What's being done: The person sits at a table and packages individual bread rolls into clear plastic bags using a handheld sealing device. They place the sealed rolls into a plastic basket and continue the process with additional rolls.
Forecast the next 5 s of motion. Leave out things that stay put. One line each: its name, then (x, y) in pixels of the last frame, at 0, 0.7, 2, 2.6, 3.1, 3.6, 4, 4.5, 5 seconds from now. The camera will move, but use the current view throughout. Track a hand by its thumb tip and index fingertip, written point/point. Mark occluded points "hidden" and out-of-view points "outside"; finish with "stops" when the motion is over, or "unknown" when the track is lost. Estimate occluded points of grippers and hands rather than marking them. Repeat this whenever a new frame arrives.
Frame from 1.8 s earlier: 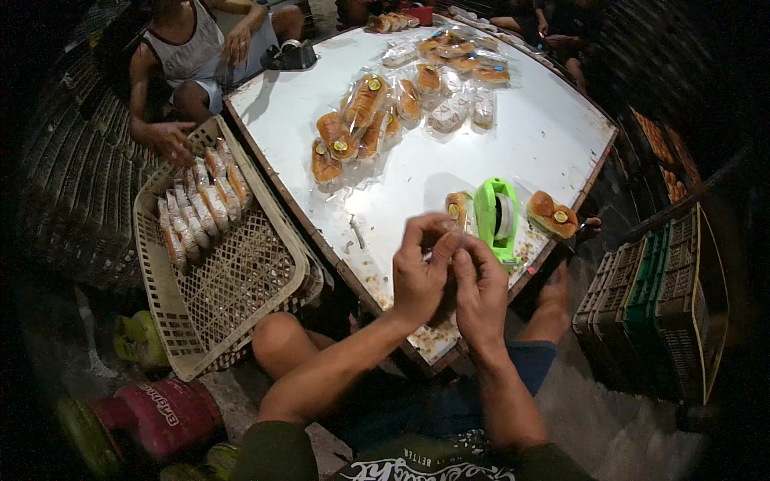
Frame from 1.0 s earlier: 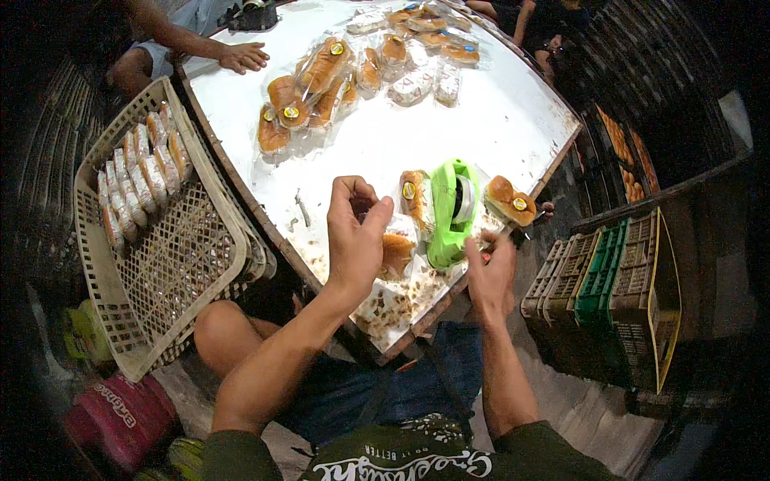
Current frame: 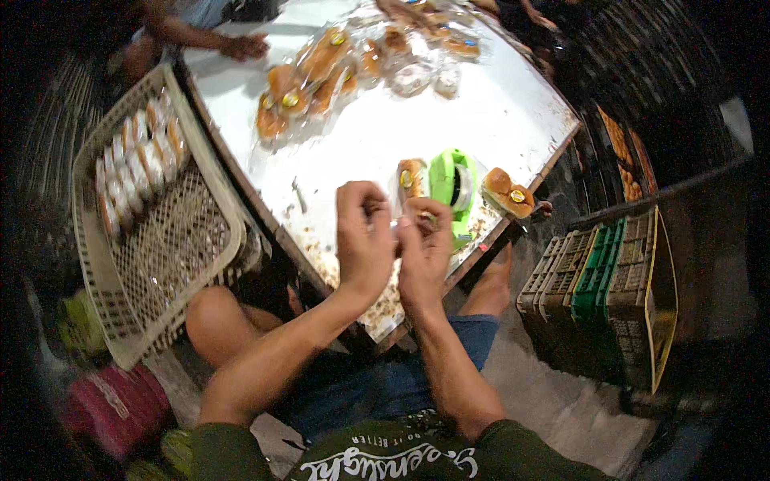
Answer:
bagged bread roll: (396, 234) (388, 194) hidden (382, 181) stops
bagged bread roll: (286, 90) (286, 90) (388, 229) (406, 258) (419, 233) (391, 261) (414, 240) (381, 227) (380, 239)
left hand: (388, 207)/(385, 198) (385, 173)/(369, 186) (345, 144)/(364, 145) (369, 178)/(378, 191) (424, 203)/(410, 195) (415, 186)/(400, 200) (422, 195)/(400, 203) (371, 184)/(351, 181) (371, 193)/(357, 187)
right hand: (404, 220)/(417, 199) (418, 168)/(433, 150) (416, 213)/(422, 186) (488, 188)/(482, 186) (469, 182)/(465, 171) (415, 216)/(424, 196) (434, 207)/(439, 204) (465, 217)/(465, 223) (391, 229)/(393, 223)

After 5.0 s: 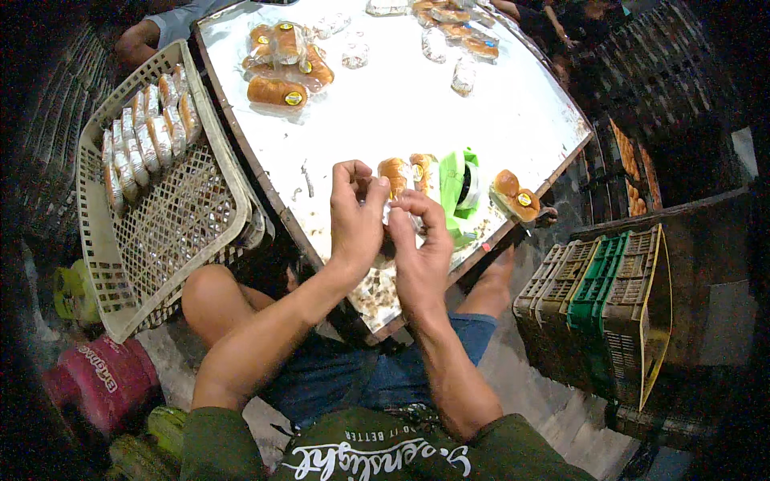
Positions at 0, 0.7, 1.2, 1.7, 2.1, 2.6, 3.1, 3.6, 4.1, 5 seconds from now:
bagged bread roll: (390, 228) (362, 204) (359, 193) stops
bagged bread roll: (463, 76) (463, 76) (425, 111) (387, 214) (453, 229) (412, 232) (386, 241) (411, 253) (388, 238) (330, 204)
left hand: (384, 181)/(370, 175) (344, 148)/(350, 160) (361, 160)/(319, 132) (366, 139)/(375, 142) (428, 196)/(411, 198) (389, 156)/(379, 142) (410, 171)/(404, 179) (425, 194)/(403, 195) (393, 181)/(381, 184) (342, 153)/(337, 149)
right hand: (402, 219)/(404, 214) (432, 128)/(447, 118) (437, 91)/(446, 80) (397, 217)/(425, 179) (504, 225)/(510, 224) (486, 186)/(475, 185) (416, 193)/(423, 170) (449, 199)/(464, 191) (472, 228)/(472, 236) (357, 188)/(358, 183)

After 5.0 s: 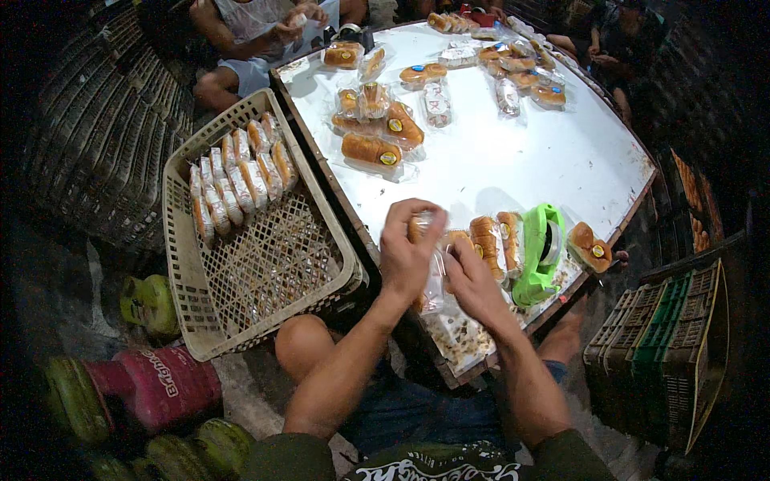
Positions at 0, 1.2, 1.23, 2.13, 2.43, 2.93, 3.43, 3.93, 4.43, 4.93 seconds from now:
bagged bread roll: (371, 150) (499, 284) (508, 287) (460, 307) (482, 310) (490, 285) (483, 287) (486, 311) (406, 279) (402, 278)
left hand: (440, 218)/(433, 212) (475, 257)/(472, 257) (475, 252)/(473, 254) (475, 228)/(474, 238) (502, 254)/(494, 259) (483, 253)/(467, 252) (471, 243)/(460, 240) (492, 268)/(474, 248) (411, 221)/(398, 224) (379, 188)/(371, 190)
right hand: (450, 246)/(450, 241) (538, 285)/(540, 282) (548, 282)/(549, 278) (489, 260)/(491, 241) (505, 278)/(523, 262) (528, 260)/(535, 249) (544, 285)/(540, 293) (499, 277)/(506, 249) (431, 193)/(445, 179) (403, 150)/(428, 135)

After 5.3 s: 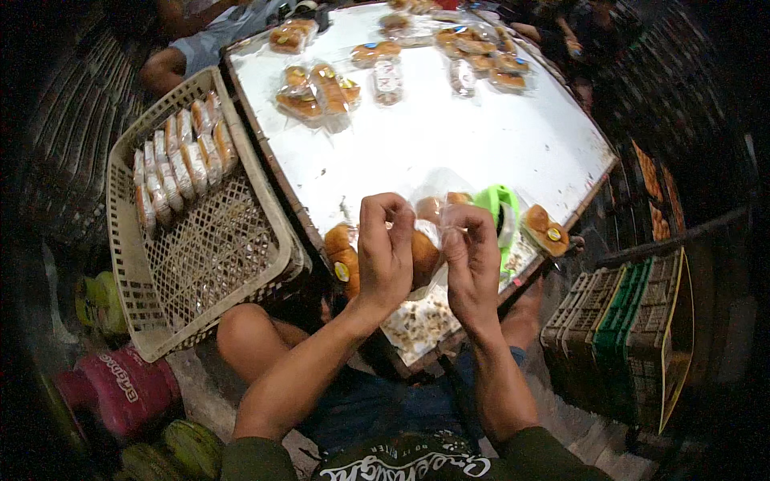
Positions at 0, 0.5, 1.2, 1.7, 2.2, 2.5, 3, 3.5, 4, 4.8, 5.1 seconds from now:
bagged bread roll: (421, 255) (481, 343) (427, 318) (425, 302) (436, 298) (441, 308) (521, 314) (491, 367) (481, 354) (331, 253) (320, 253)
left hand: (392, 204)/(392, 204) (456, 238)/(452, 240) (452, 233)/(440, 240) (437, 247)/(421, 241) (437, 238)/(425, 235) (442, 249)/(430, 245) (503, 273)/(496, 270) (477, 323)/(469, 321) (460, 286)/(449, 286) (379, 264)/(307, 233) (396, 254)/(312, 220)
right hand: (448, 231)/(447, 220) (541, 270)/(529, 268) (460, 252)/(464, 233) (503, 260)/(513, 254) (493, 284)/(486, 291) (476, 307)/(466, 303) (504, 328)/(502, 330) (504, 290)/(501, 292) (473, 346)/(458, 338) (386, 223)/(394, 205) (427, 193)/(447, 163)

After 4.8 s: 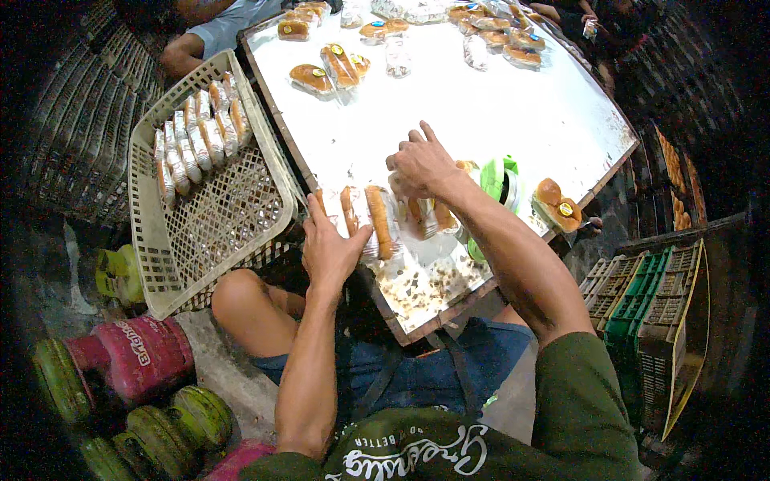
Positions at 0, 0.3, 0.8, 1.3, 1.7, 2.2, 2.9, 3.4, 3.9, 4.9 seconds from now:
bagged bread roll: (467, 176) (467, 176) (449, 186) (258, 203) (271, 194) stops
bagged bread roll: (445, 214) (445, 214) (430, 201) (244, 212) (256, 207) stops
bagged bread roll: (417, 210) (418, 206) (402, 206) (240, 223) (250, 225) (246, 222) (240, 217) stops
bagged bread roll: (383, 222) (383, 222) (367, 209) (223, 233) (230, 234) (228, 233) stops
bagged bread roll: (357, 216) (357, 216) (331, 207) (208, 242) stops
bagged bread roll: (331, 212) (319, 209) (294, 204) (194, 252) (200, 253) (196, 249) stops
bagged bread roll: (398, 55) (398, 55) (398, 55) (398, 55) (398, 55) (398, 55) (398, 55) (408, 57) (430, 140) (433, 255)
left hand: (381, 225)/(313, 196) (399, 217)/(318, 184) (346, 215)/(291, 185) (192, 225)/(183, 239) (212, 207)/(212, 212) (350, 119)/(342, 105) (389, 120)/(366, 115) (407, 149)/(381, 127) (387, 140)/(363, 133) (419, 156)/(417, 159)
right hand: (393, 188)/(401, 171) (432, 158)/(455, 130) (416, 175)/(432, 135) (221, 181)/(231, 143) (236, 202)/(243, 185) (514, 137)/(527, 132) (426, 81)/(435, 86) (407, 96)/(418, 93) (438, 150)/(459, 143) (509, 197)/(499, 192)

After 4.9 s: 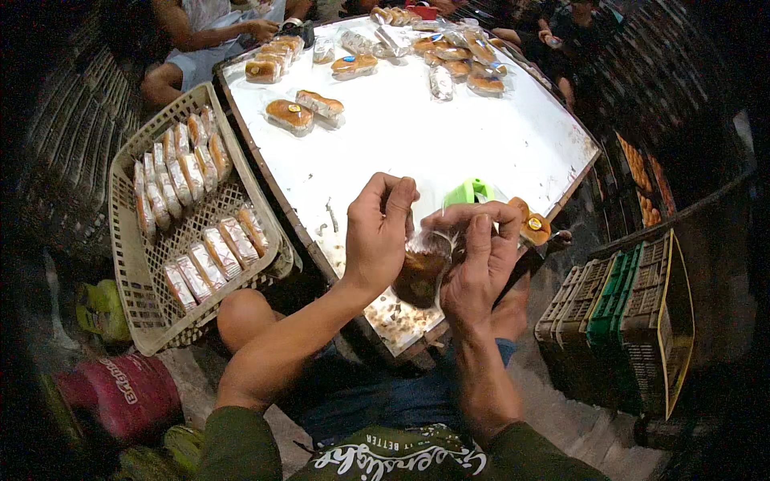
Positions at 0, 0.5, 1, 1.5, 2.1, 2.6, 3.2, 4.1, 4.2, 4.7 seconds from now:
bagged bread roll: (421, 271) (406, 233) (412, 224) (411, 234) (403, 249) (416, 253) (400, 245) (427, 212) stops
bagged bread roll: (442, 82) (442, 82) (442, 82) (442, 82) (442, 82) (442, 82) (442, 82) (418, 98) (402, 114) (400, 216)
left hand: (398, 186)/(395, 189) (407, 192)/(411, 203) (439, 217)/(423, 207) (412, 204)/(394, 209) (407, 210)/(393, 208) (418, 227)/(407, 224) (408, 196)/(391, 184) (429, 164)/(412, 155) (407, 169)/(384, 152) (384, 164)/(393, 180)
right hand: (482, 214)/(473, 211) (419, 228)/(439, 193) (447, 220)/(452, 213) (442, 222)/(465, 208) (481, 260)/(480, 270) (430, 244)/(446, 219) (429, 237)/(433, 214) (426, 122)/(432, 113) (421, 138)/(423, 131) (420, 216)/(431, 193)

